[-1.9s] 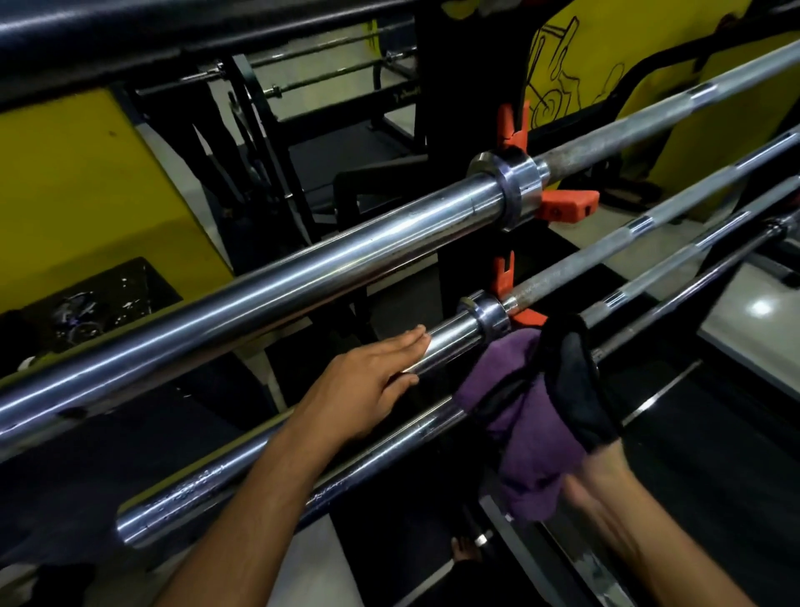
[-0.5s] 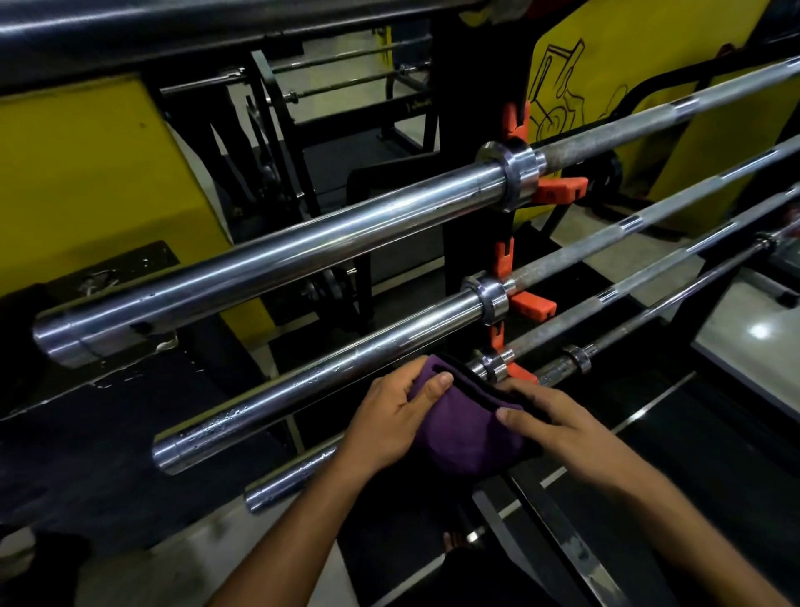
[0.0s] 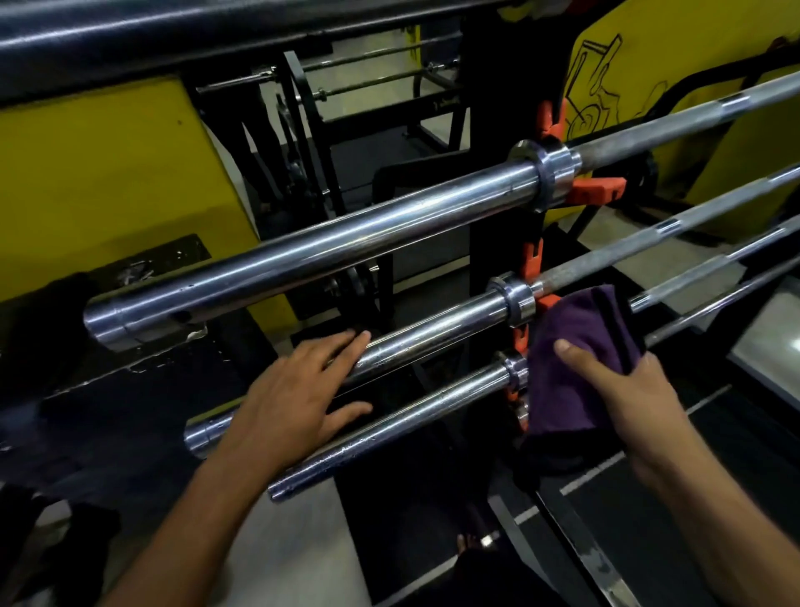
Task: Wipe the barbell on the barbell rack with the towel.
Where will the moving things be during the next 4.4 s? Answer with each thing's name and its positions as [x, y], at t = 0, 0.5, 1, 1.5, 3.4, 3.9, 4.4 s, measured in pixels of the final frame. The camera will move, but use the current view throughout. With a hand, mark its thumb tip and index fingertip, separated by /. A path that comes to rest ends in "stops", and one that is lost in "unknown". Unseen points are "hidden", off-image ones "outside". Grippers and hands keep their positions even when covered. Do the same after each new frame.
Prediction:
purple and black towel: [579, 375] [517, 296] [488, 304] [432, 319] hidden [432, 349] [437, 387]
left hand: [366, 408]/[364, 333] [347, 398]/[356, 332] [310, 399]/[366, 354] [318, 399]/[368, 353] [333, 401]/[368, 357] [334, 401]/[367, 356] [262, 420]/[311, 375]
right hand: [555, 347]/[556, 338] [486, 294]/[503, 293] [401, 332]/[424, 308] [391, 303]/[420, 312] unknown

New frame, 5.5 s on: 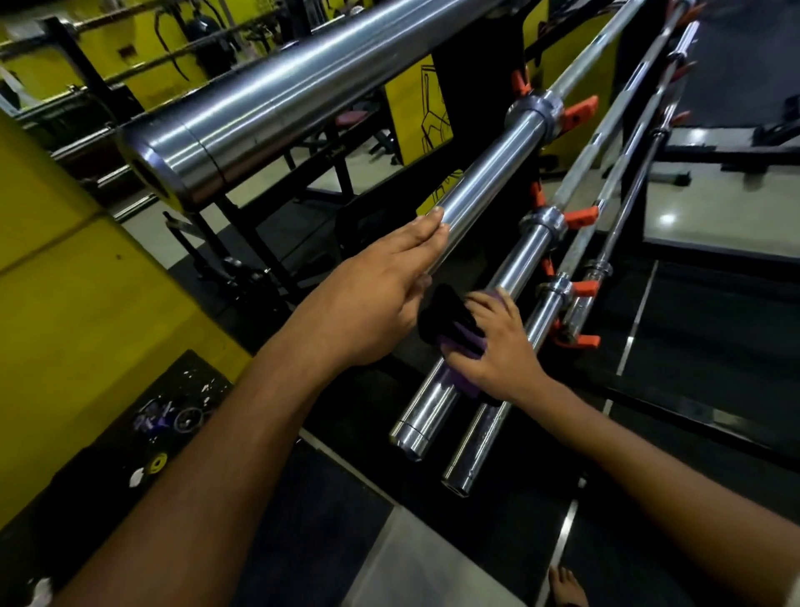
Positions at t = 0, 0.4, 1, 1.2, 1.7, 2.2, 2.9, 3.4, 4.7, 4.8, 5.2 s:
purple and black towel: [458, 332] [503, 327] [527, 300] [496, 350] [511, 321] [424, 462] [407, 452] [416, 425] [457, 411] [422, 463] [548, 459]
left hand: [424, 273]/[448, 211] [425, 273]/[449, 214] [424, 272]/[445, 213] [423, 268]/[442, 208] [424, 271]/[443, 210] [420, 272]/[440, 211] [420, 275]/[442, 212] [424, 275]/[443, 217] [425, 272]/[444, 215] [428, 267]/[437, 217] [370, 261]/[387, 226]
right hand: [441, 353]/[444, 318] [522, 296]/[490, 306] [537, 269]/[491, 279] [504, 314]/[459, 315] [500, 295]/[468, 305] [430, 411]/[382, 435] [386, 496]/[385, 436] [401, 448]/[403, 399] [475, 383]/[415, 390] [450, 421]/[386, 436] [590, 411]/[524, 408]

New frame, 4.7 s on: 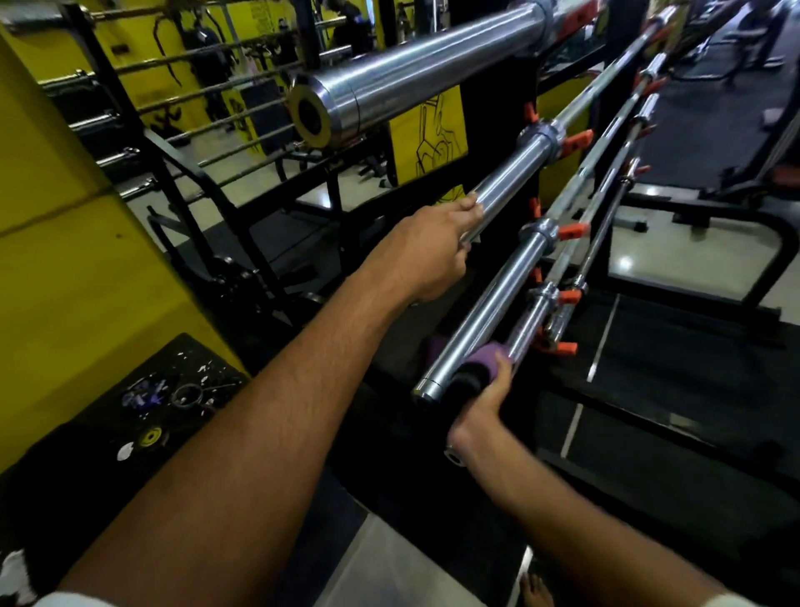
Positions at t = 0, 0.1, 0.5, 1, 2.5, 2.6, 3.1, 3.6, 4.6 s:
purple and black towel: [472, 373] [442, 415] [558, 399] outside outside outside outside outside [767, 139]
left hand: [464, 242]/[482, 198] [468, 237]/[476, 200] [422, 227]/[434, 203] [749, 326]/[758, 304] outside outside outside outside [706, 164]/[689, 160]
right hand: [489, 349]/[435, 355] [468, 379]/[410, 391] [594, 355]/[537, 361] outside outside outside outside outside [753, 131]/[758, 131]

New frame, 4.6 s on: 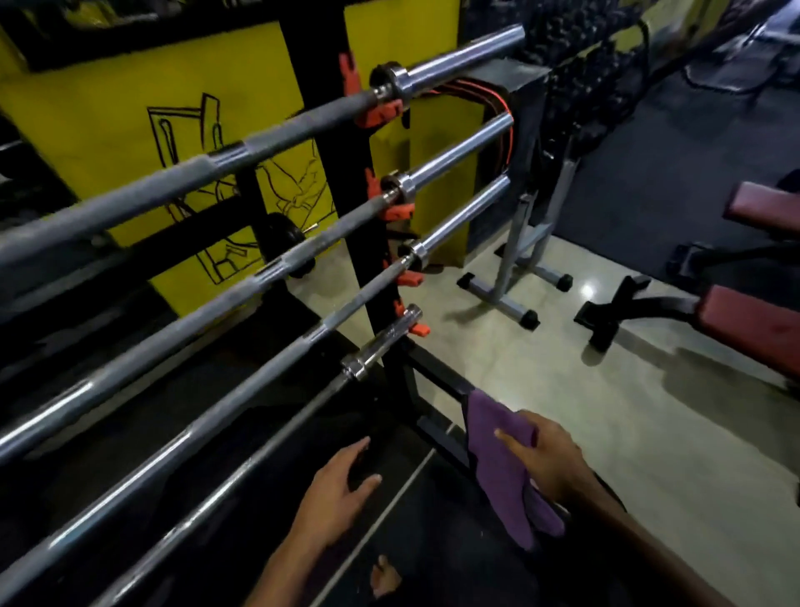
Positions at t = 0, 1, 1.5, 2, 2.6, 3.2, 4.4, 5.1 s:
purple and black towel: [506, 466] [532, 238] [489, 193] [482, 201] [491, 198] [473, 214] [471, 217] [450, 235]
left hand: [380, 471]/[372, 432] [452, 233]/[450, 202] [442, 239]/[446, 221] [441, 244]/[444, 227] [443, 244]/[446, 224] [429, 256]/[427, 244] [428, 255]/[428, 236] [412, 274]/[416, 253]
right hand: [496, 424]/[504, 430] [549, 210]/[536, 212] [479, 182]/[480, 178] [474, 193]/[475, 195] [480, 183]/[481, 185] [462, 198]/[463, 198] [445, 210]/[445, 214] [432, 221]/[441, 231]

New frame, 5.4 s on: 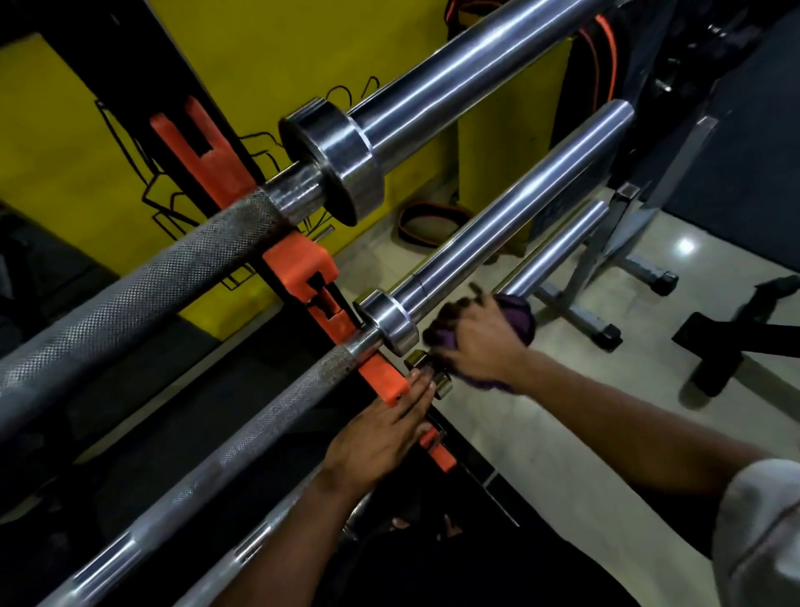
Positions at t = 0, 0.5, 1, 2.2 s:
purple and black towel: [488, 332] [483, 353] [489, 414] [637, 391]
left hand: [426, 421]/[429, 382] [426, 422]/[429, 383] [429, 421]/[435, 379] [621, 336]/[644, 290]
right hand: [438, 348]/[446, 343] [417, 352]/[441, 355] [474, 387]/[455, 373] [612, 382]/[616, 368]

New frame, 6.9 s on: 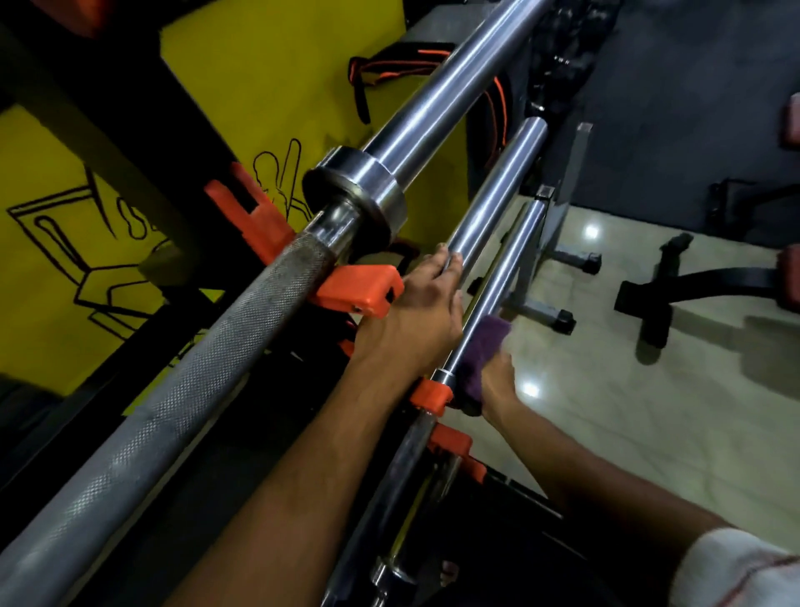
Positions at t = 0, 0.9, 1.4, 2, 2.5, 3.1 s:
purple and black towel: [481, 357] [468, 411] [472, 392] [454, 430] [487, 445] [493, 461]
left hand: [458, 282]/[457, 239] [396, 514]/[403, 467] [392, 513]/[396, 465] [394, 509]/[396, 464] [392, 513]/[394, 462] [399, 548]/[375, 499]
right hand: [482, 339]/[470, 346] [466, 362]/[436, 386] [448, 379]/[438, 363] [437, 441]/[432, 414] [455, 448]/[453, 424] [469, 469]/[468, 458]

